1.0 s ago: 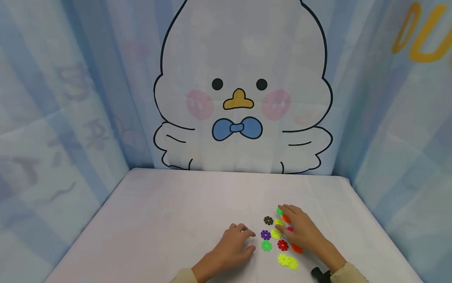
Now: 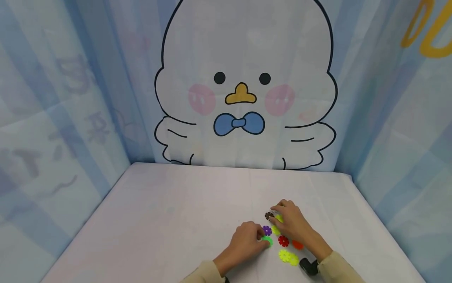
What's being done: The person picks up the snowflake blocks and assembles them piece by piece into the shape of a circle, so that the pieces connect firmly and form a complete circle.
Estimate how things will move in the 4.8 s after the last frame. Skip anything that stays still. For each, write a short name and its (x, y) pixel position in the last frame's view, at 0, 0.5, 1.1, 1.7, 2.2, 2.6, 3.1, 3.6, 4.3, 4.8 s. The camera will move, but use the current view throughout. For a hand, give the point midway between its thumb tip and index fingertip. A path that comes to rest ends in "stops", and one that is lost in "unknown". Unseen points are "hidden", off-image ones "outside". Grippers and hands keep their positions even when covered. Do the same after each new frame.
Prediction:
green snowflake block: (268, 241) (267, 241) (264, 241) (264, 240) (259, 235) (245, 228) (238, 221) stops
brown snowflake block: (269, 215) (270, 216) (270, 216) (269, 215) (268, 214) (263, 217) (251, 221) (244, 220) (241, 220) (241, 221)
left hand: (268, 239) (268, 240) (265, 241) (264, 237) (259, 233) (246, 227) (239, 220) (237, 221) stops
right hand: (271, 214) (269, 217) (271, 216) (269, 215) (268, 213) (264, 215) (253, 217) (247, 217) (243, 217) (244, 219)

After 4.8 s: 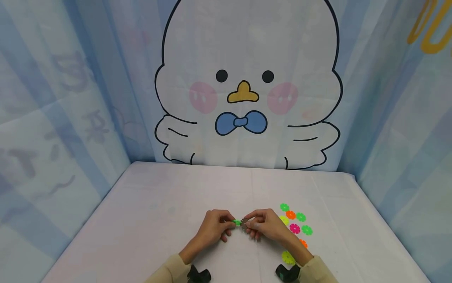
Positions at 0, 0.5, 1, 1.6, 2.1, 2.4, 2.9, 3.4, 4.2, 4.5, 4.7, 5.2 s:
right hand: (246, 220) (247, 222) (247, 222) (247, 223) (247, 223) (246, 221) (247, 219) (246, 220) (245, 220) (251, 219) (258, 221) (267, 230)

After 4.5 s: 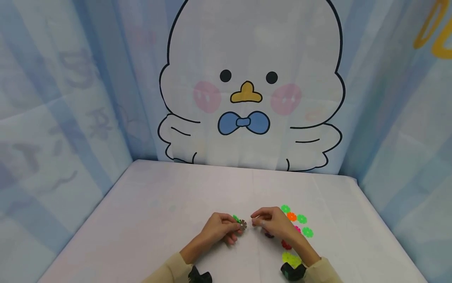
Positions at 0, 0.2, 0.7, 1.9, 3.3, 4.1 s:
purple snowflake block: (269, 235) (269, 235) (269, 232) (269, 232) (257, 225) (252, 225)
right hand: (253, 219) (260, 221) (268, 231) (268, 232) (258, 223) (253, 222)

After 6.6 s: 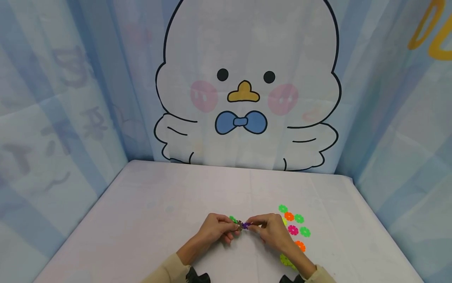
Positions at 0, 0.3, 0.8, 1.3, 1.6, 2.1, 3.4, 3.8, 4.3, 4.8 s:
yellow snowflake block: hidden hidden hidden hidden (278, 234) (279, 233) (273, 230) (264, 228) (255, 228) (253, 228)
right hand: (247, 224) (247, 224) (246, 224) (257, 222) (272, 227) (279, 233) (274, 228) (266, 225) (257, 225) (255, 225)

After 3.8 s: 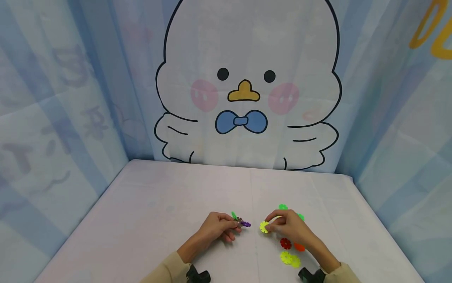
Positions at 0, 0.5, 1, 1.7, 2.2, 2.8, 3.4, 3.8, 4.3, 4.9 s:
green snowflake block: (234, 215) (234, 216) (234, 216) (234, 216) (234, 217) (236, 213) (239, 205) stops
brown snowflake block: (239, 222) (238, 222) (239, 222) (238, 223) (238, 223) (239, 220) (236, 212) stops
yellow snowflake block: (264, 227) (255, 227) (253, 227) (252, 228) (252, 229) (250, 231) (243, 227) stops
right hand: (266, 224) (257, 224) (256, 224) (254, 224) (253, 225) (253, 227) (247, 224) (254, 224) (281, 218) (282, 220)

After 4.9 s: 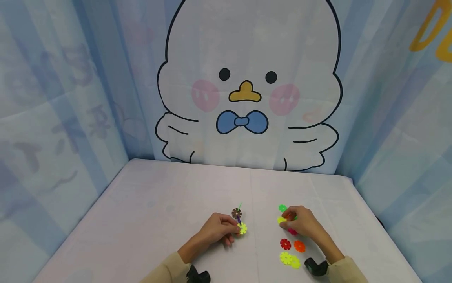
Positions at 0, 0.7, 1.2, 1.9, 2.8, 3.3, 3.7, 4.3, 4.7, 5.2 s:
yellow snowflake block: (282, 220) (282, 220) (279, 220) (262, 225) (250, 229) (249, 228) stops
right hand: (282, 220) (282, 220) (279, 220) (262, 224) (251, 226) (250, 227) (249, 227) stops

